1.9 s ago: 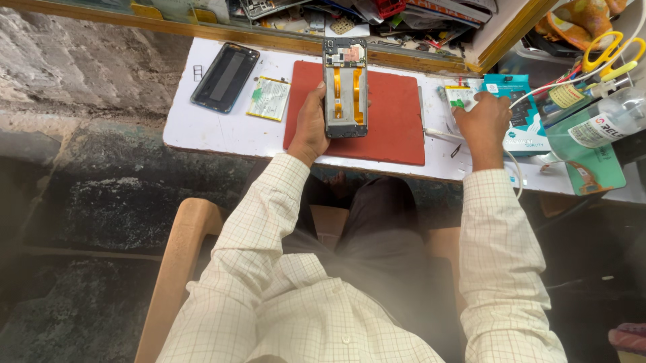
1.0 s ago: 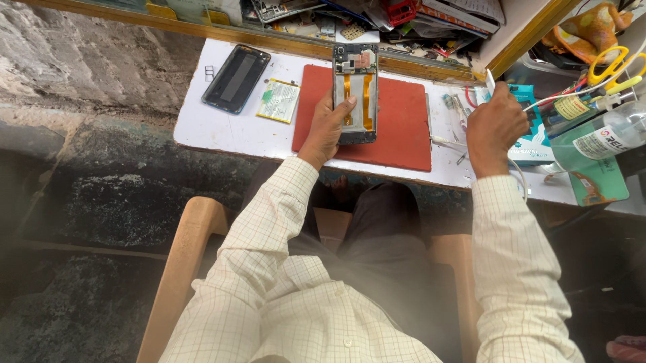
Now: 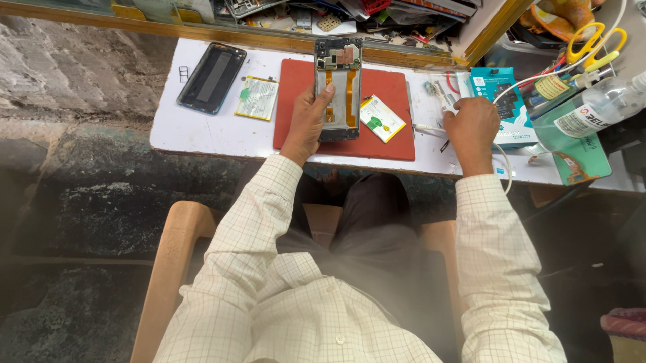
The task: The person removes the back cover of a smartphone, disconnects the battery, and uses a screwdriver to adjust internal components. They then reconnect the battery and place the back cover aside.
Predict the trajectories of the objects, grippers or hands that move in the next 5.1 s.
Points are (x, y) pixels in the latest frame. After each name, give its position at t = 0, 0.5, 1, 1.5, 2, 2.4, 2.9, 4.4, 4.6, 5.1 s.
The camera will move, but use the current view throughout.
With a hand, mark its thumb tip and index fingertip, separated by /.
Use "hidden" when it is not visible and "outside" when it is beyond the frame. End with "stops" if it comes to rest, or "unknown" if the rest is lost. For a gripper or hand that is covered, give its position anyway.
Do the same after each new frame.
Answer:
purple and white toothbrush: (444, 106) (444, 106) (444, 106) (434, 94) (442, 54) (410, 66) (393, 86) (477, 105) stops
left hand: (331, 86)/(339, 83) (331, 86)/(340, 83) (330, 86)/(339, 84) (330, 88)/(338, 84) (342, 95)/(340, 86) (349, 104)/(342, 88) (351, 107)/(346, 90) (343, 96)/(336, 80) (343, 97)/(336, 80) (337, 91)/(336, 79)
right hand: (451, 112)/(457, 105) (422, 129)/(418, 117) (433, 110)/(431, 107) (439, 100)/(446, 103) (436, 58)/(442, 51) (409, 64)/(409, 58) (385, 82)/(378, 74) (408, 116)/(416, 102) (396, 127)/(402, 113) (378, 130)/(383, 116)

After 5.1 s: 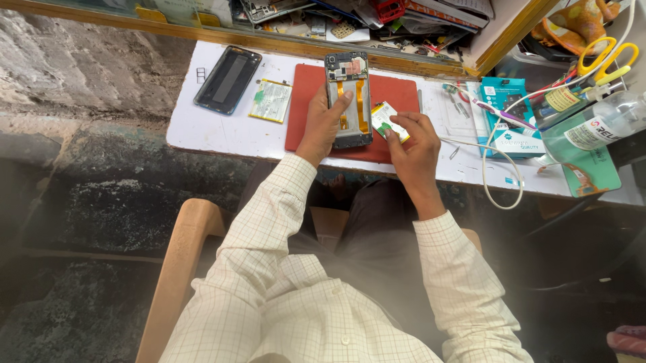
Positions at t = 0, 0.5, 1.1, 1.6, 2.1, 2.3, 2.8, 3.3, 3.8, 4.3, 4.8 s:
opened smartphone body: (348, 100) (349, 98) (350, 97) (352, 98) (353, 101) (353, 102) (354, 102) (355, 101) (346, 122) (354, 100) (355, 98)
white yellow-edged phone battery: (390, 122) (386, 118) (461, 112) (452, 106) (458, 111) stops
white yellow-edged phone battery: (271, 101) (271, 101) (271, 101) (271, 101) (267, 89) (268, 88) (272, 88) (273, 90) (332, 71) (427, 119) (381, 110)
right hand: (389, 133)/(394, 119) (384, 133)/(397, 114) (463, 121)/(471, 110) (440, 102)/(451, 95) (249, 121)/(263, 100) (256, 113)/(259, 97) (255, 111)/(255, 100) (257, 101)/(259, 89) (343, 87)/(346, 60) (450, 108)/(425, 103) (389, 112)/(392, 99)

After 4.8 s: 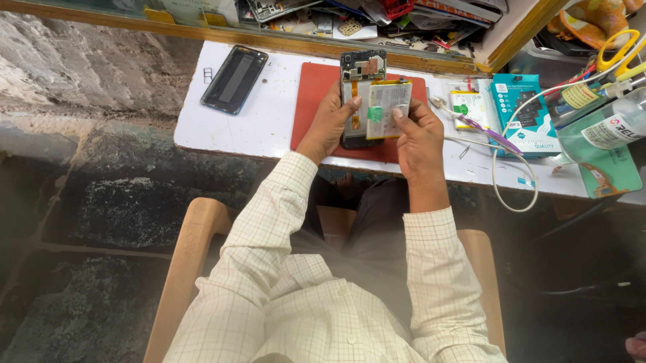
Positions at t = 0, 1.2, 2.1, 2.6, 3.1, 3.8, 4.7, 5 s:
white yellow-edged phone battery: (389, 110) (377, 116) (365, 112) (363, 111) (369, 115) stops
left hand: (360, 98)/(359, 77) (349, 79)/(361, 86) (359, 93)/(362, 81) (356, 92)/(361, 80) (367, 96)/(369, 87) stops
right hand: (397, 111)/(399, 98) (384, 116)/(388, 102) (374, 118)/(384, 100) (375, 124)/(385, 96) (393, 95)/(398, 84) (387, 80)/(389, 71) (383, 82)/(387, 68) (382, 82)/(386, 68)

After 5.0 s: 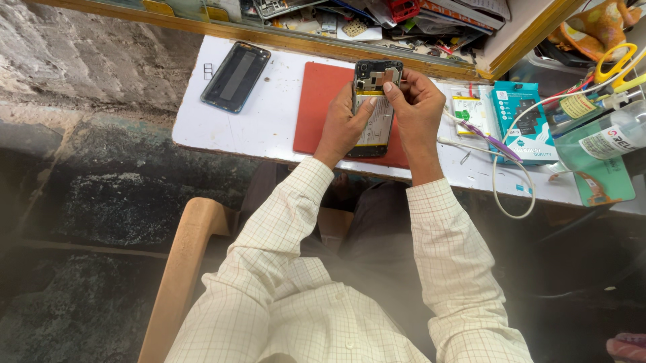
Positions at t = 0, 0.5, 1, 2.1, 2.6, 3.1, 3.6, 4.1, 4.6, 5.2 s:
opened smartphone body: (373, 108) (373, 108) (364, 99) (368, 105) (368, 104) (366, 104) (364, 118) (363, 130) (362, 134) (347, 129)
white yellow-edged phone battery: (373, 119) (372, 120) (365, 110) (367, 115) (367, 114) (366, 116) (372, 124) (370, 131) (370, 135) (354, 129)
left hand: (374, 98)/(374, 88) (374, 99)/(373, 88) (362, 91)/(364, 79) (388, 94)/(384, 81) (381, 96)/(377, 86) (365, 90)/(366, 89) (338, 132)/(327, 95) (333, 147)/(330, 102) (335, 146)/(328, 110) (315, 134)/(312, 105)
right hand: (387, 84)/(392, 70) (385, 83)/(391, 74) (371, 121)/(374, 106) (370, 126)/(375, 114) (372, 125)/(376, 113) (371, 125)/(375, 112) (385, 124)/(377, 104) (379, 128)/(373, 109) (380, 128)/(384, 112) (470, 155)/(476, 149)

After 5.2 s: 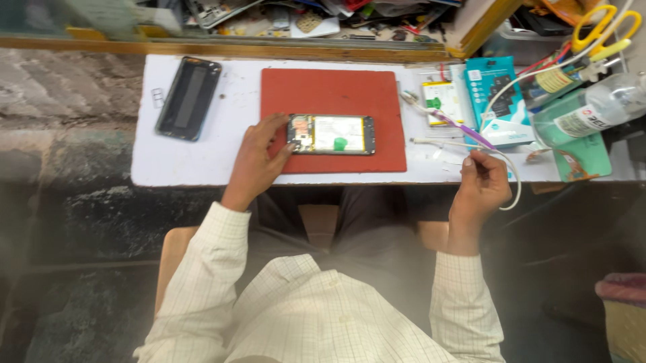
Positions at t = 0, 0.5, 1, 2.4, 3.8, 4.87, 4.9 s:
opened smartphone body: (331, 134) (328, 133) (343, 135) (361, 122) (364, 127) stops
white yellow-edged phone battery: (338, 134) (336, 130) (349, 131) (365, 125) (376, 124) stops
purple and white toothbrush: (451, 122) (451, 122) (451, 122) (451, 122) (458, 130) (438, 158) (438, 158)
black phone back cover: (189, 99) (189, 99) (189, 99) (210, 110) (220, 107) stops
left hand: (292, 149)/(286, 117) (298, 166)/(289, 122) (319, 170)/(316, 138) (224, 136)/(185, 129) (229, 142)/(210, 143) stops
right hand: (466, 161)/(472, 155) (423, 160)/(424, 145) (358, 176)/(353, 134) (372, 158)/(379, 127) (460, 149)/(465, 133) (479, 125)/(478, 117) (477, 128)/(477, 119)

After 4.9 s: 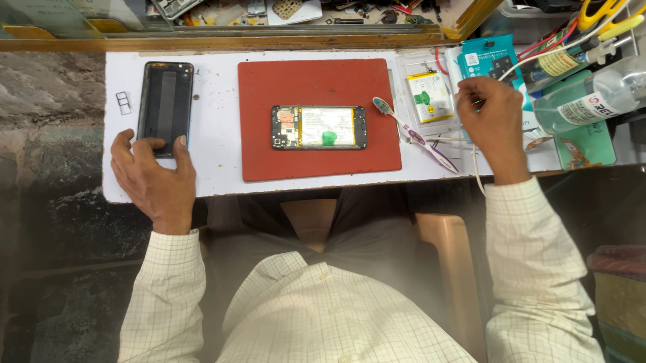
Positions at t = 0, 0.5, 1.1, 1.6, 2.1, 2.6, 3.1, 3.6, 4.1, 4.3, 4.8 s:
white yellow-edged phone battery: (430, 97) (430, 97) (445, 61) (454, 55) (454, 58) (451, 54) (441, 68) (426, 88) stops
purple and white toothbrush: (415, 135) (415, 135) (415, 135) (415, 135) (415, 135) (415, 135) (415, 135) (409, 141) (454, 97) (452, 105) (452, 105)
clear plastic battery tray: (429, 98) (429, 98) (448, 65) (461, 59) (458, 62) (455, 60) (443, 79) (429, 100) stops
small metal bracket: hidden hidden (431, 73) (431, 73) (431, 73) (410, 80) (387, 88) (231, 129) (282, 171) (298, 170) (317, 147)
left hand: (182, 146)/(163, 152) (193, 143)/(179, 148) (346, 173)/(338, 160) (330, 171)/(320, 162) (406, 97)/(416, 92) (415, 73)/(406, 77) (361, 88)/(360, 90) (231, 143)/(230, 140) (284, 167)/(287, 165) (304, 172)/(305, 173) (278, 160)/(275, 149)
right hand: (461, 97)/(461, 87) (452, 133)/(452, 115) (475, 90)/(478, 81) (492, 76)/(499, 73) (487, 81)/(491, 73) (485, 84)/(489, 76) (461, 116)/(464, 101) (422, 152)/(426, 143) (407, 125)/(412, 119) (325, 168)/(321, 156) (324, 148)/(324, 143)

